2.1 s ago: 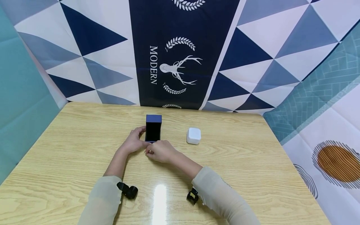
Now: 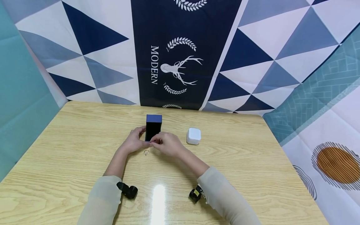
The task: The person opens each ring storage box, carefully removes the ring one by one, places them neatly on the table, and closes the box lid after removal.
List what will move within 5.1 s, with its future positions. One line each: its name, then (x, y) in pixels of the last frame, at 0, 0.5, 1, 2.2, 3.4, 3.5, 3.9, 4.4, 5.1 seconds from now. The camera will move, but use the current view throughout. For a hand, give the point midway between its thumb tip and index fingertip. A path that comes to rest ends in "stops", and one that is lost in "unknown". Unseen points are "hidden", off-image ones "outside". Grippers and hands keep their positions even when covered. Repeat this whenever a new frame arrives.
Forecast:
right hand: (156, 143) (163, 134) (165, 129) (167, 118) (163, 115) stops

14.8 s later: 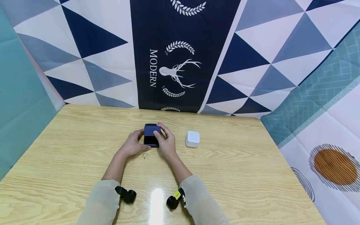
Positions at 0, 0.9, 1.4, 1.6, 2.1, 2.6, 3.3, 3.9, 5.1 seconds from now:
right hand: (161, 129) (161, 130) (161, 131) (161, 131) (161, 132) (161, 133) (161, 133) (161, 134) (161, 137)

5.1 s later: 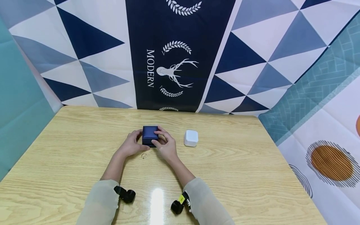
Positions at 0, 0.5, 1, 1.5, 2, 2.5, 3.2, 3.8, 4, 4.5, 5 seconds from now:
left hand: (152, 139) (152, 138) (152, 138) (152, 138) (152, 138) (152, 138) (152, 131) (164, 131) (169, 132) (181, 134) (190, 136)
right hand: (159, 137) (159, 138) (160, 139) (160, 139) (164, 137) (168, 135) (175, 130) (188, 128) (193, 127) (201, 128) (206, 131)

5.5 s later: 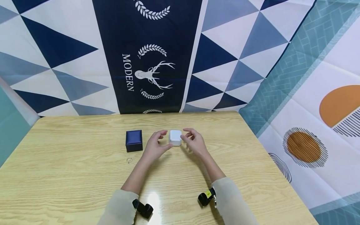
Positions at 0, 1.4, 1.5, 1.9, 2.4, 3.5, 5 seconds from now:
right hand: (188, 133) (182, 137) stops

